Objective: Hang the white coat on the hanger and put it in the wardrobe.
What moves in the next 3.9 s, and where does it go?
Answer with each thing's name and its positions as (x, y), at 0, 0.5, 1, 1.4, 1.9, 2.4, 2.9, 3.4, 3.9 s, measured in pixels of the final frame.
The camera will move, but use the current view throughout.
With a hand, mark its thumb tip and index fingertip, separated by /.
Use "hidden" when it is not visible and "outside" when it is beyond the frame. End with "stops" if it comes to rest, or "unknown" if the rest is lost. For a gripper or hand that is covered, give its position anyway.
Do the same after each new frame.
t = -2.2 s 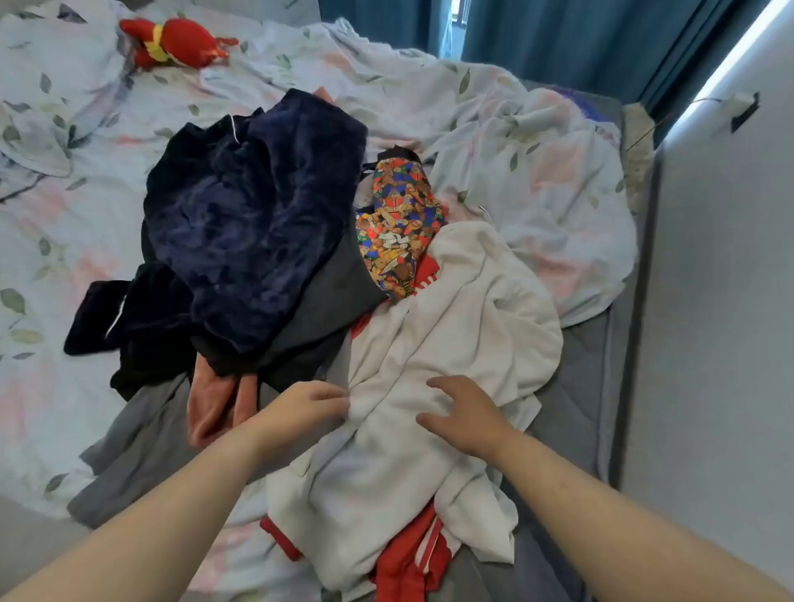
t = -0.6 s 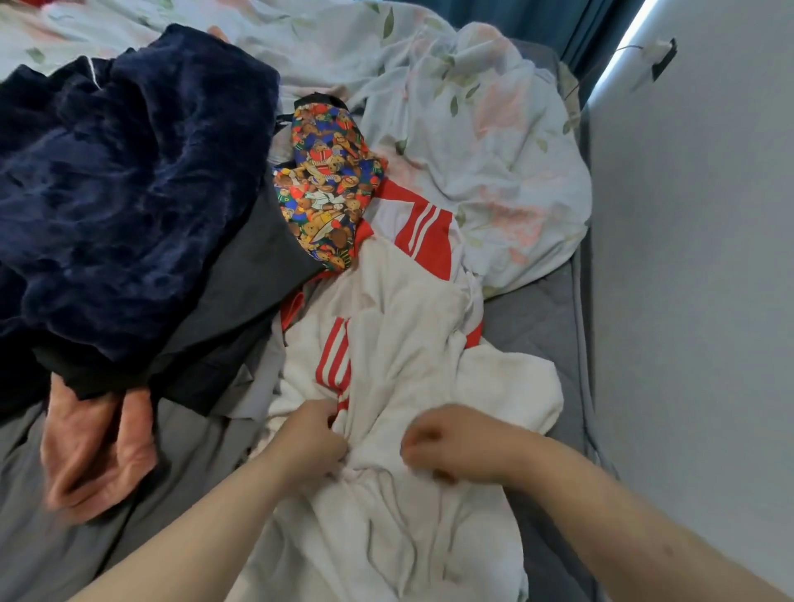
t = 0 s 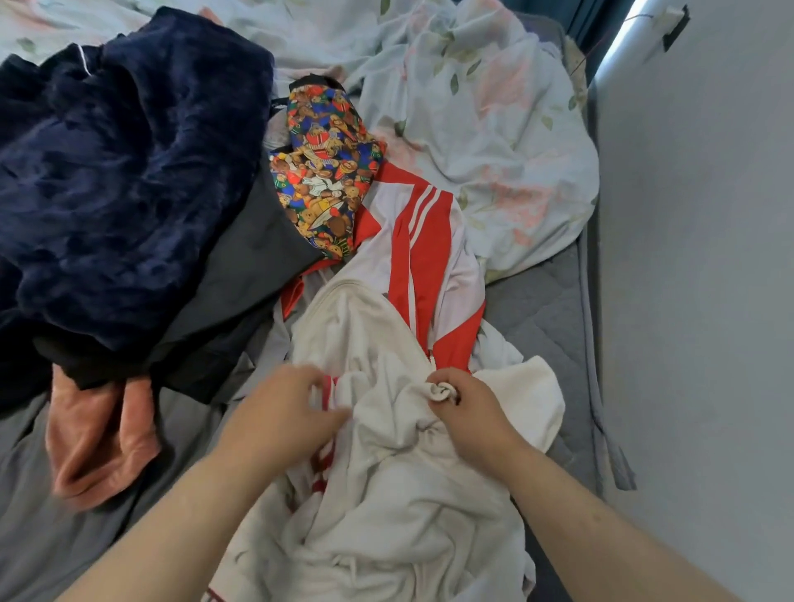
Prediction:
white zip-up coat with red stripes: (391, 478) (381, 476) (379, 456) (375, 487) (394, 514) (402, 521) (372, 521) (265, 447) hidden
left hand: (350, 400)/(323, 394) (339, 404)/(320, 410) (268, 312)/(281, 317) (294, 388)/(290, 425) (354, 494)/(312, 525) (327, 468)/(319, 463) (193, 350)/(213, 350) unknown
right hand: (434, 397)/(425, 397) (508, 398)/(504, 399) (537, 405)/(530, 364) (509, 474)/(504, 482) (429, 442)/(412, 433) (495, 475)/(500, 480) (477, 525)/(515, 539) unknown

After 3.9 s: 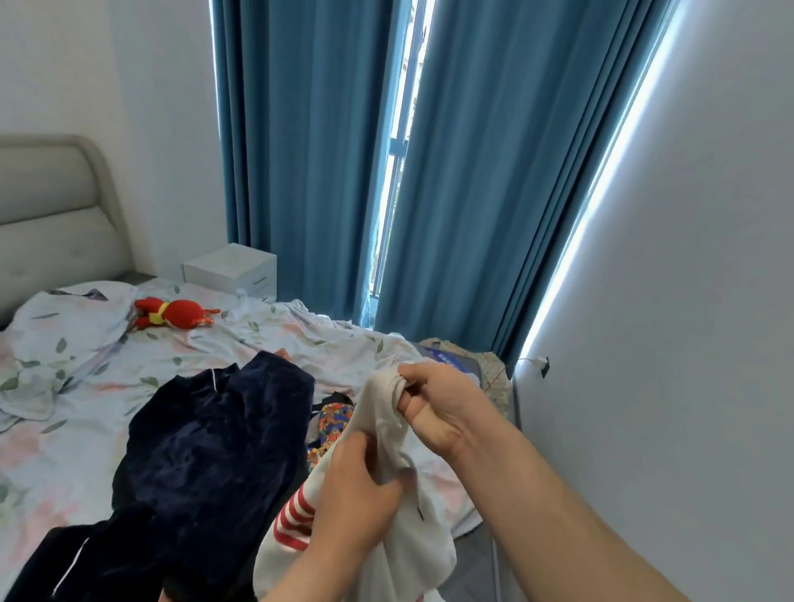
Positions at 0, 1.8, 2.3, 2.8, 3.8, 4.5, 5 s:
white zip-up coat with red stripes: (378, 509) (426, 402) hidden hidden (420, 392) (497, 457) (432, 492)
left hand: (410, 470)/(389, 455) (344, 335)/(328, 347) unknown
right hand: (394, 374)/(386, 364) (467, 204)/(443, 209) unknown

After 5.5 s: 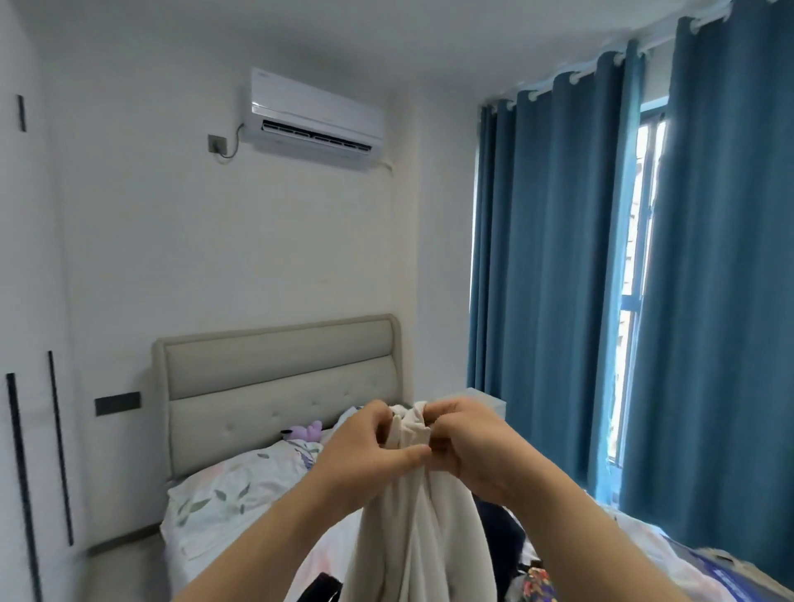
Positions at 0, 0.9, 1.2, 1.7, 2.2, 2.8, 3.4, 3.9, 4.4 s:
white zip-up coat with red stripes: (416, 528) (182, 464) (94, 461) (39, 449) (65, 425) (56, 412) (45, 415) (56, 412) (83, 402)
white wardrobe door with black handle: (27, 335) (27, 335) (27, 335) (27, 335) (27, 335) (27, 335) (21, 335) (38, 337) (81, 338)
left hand: (432, 445)/(406, 432) (181, 420)/(169, 418) (102, 411)/(81, 415) (35, 404)/(14, 413) (37, 404)/(20, 414) (32, 392)/(18, 400) (22, 400)/(7, 408) (33, 394)/(23, 400) (62, 385)/(54, 390)
right hand: (427, 439)/(397, 441) (188, 397)/(188, 404) (109, 402)/(103, 399) (62, 398)/(53, 395) (88, 373)/(82, 372) (65, 375)/(61, 374) (17, 380)/(13, 377) (30, 382)/(33, 381) (89, 370)/(99, 367)

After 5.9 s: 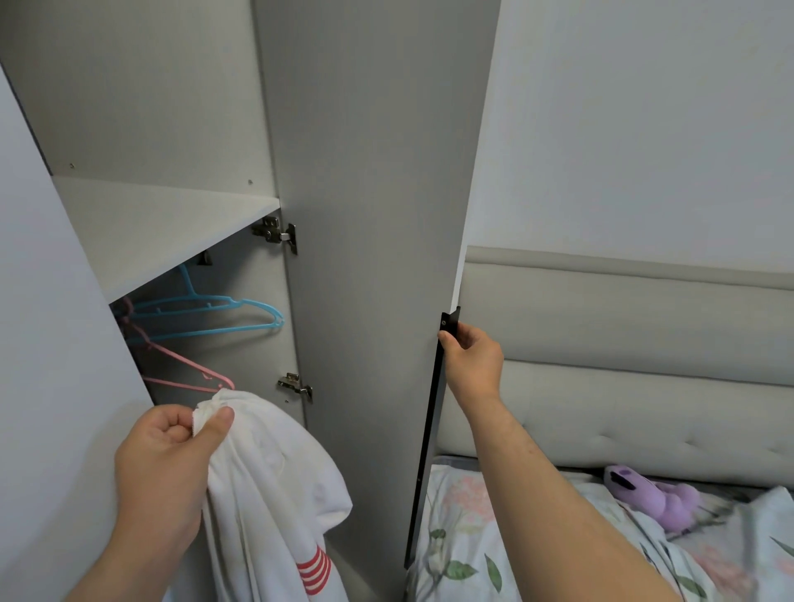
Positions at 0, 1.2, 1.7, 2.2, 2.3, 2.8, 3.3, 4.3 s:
white zip-up coat with red stripes: (273, 503) (248, 494) (263, 413) (252, 395) (251, 397) (249, 405) (261, 399) (253, 497)
light blue plastic hanger: (198, 310) (198, 310) (208, 304) (209, 318) (205, 317) (206, 321) (221, 294) (221, 363)
white wardrobe door with black handle: (366, 273) (355, 248) stops
left hand: (226, 405)/(206, 426) (243, 410)/(211, 429) (241, 374)/(217, 388) (234, 360)/(215, 369) (233, 361)/(213, 371) (226, 360)/(205, 371) (233, 355)/(217, 365) (261, 442)/(234, 449)
right hand: (444, 333)/(445, 324) (292, 358)/(286, 339) (257, 313)/(258, 290) (243, 311)/(247, 308) (236, 316)/(239, 320) (246, 332)/(240, 342) (267, 308)/(267, 317) (255, 431)/(261, 437)

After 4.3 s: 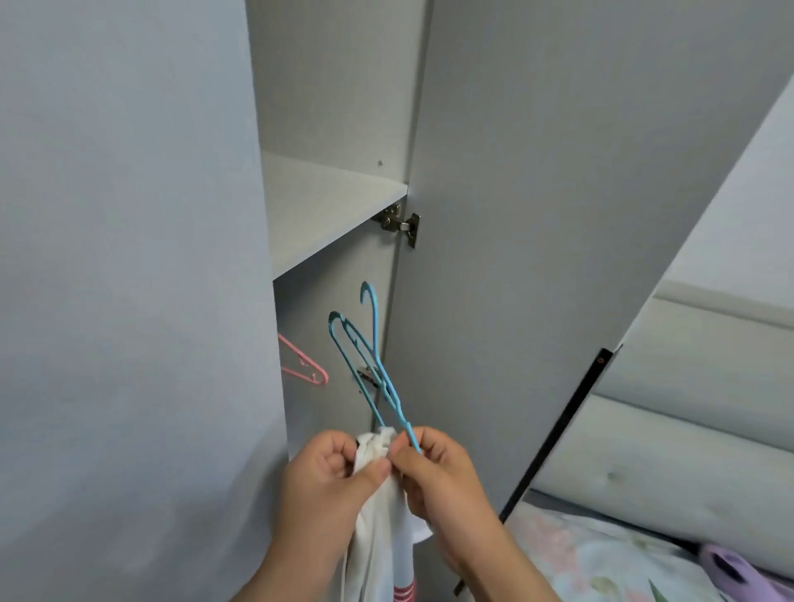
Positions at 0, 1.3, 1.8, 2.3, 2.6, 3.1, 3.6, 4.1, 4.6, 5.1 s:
white zip-up coat with red stripes: (382, 528) outside outside outside outside outside outside outside outside outside
light blue plastic hanger: (372, 370) hidden outside hidden hidden hidden hidden outside outside outside
left hand: (394, 465)/(361, 463) outside outside outside outside outside outside outside outside outside
right hand: (391, 452)/(393, 457) outside outside unknown

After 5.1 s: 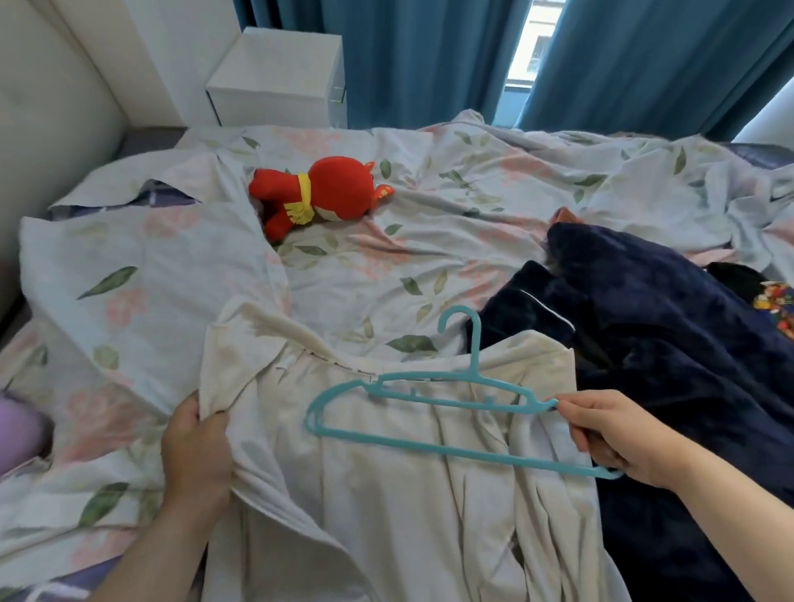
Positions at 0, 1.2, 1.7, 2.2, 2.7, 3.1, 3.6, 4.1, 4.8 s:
white zip-up coat with red stripes: (397, 484) (402, 483) (407, 500) (379, 535) (397, 546) (389, 555) (393, 543) (393, 540) (404, 577)
light blue plastic hanger: (462, 416) (423, 429) (414, 425) stops
left hand: (227, 416)/(233, 395) (358, 494)/(383, 448) (379, 470)/(395, 434) (352, 569)/(346, 531) outside outside outside outside outside
right hand: (558, 403)/(537, 407) (555, 390)/(581, 381) (575, 381)/(569, 388) (472, 475)/(462, 457) outside (416, 553)/(436, 584) outside outside outside

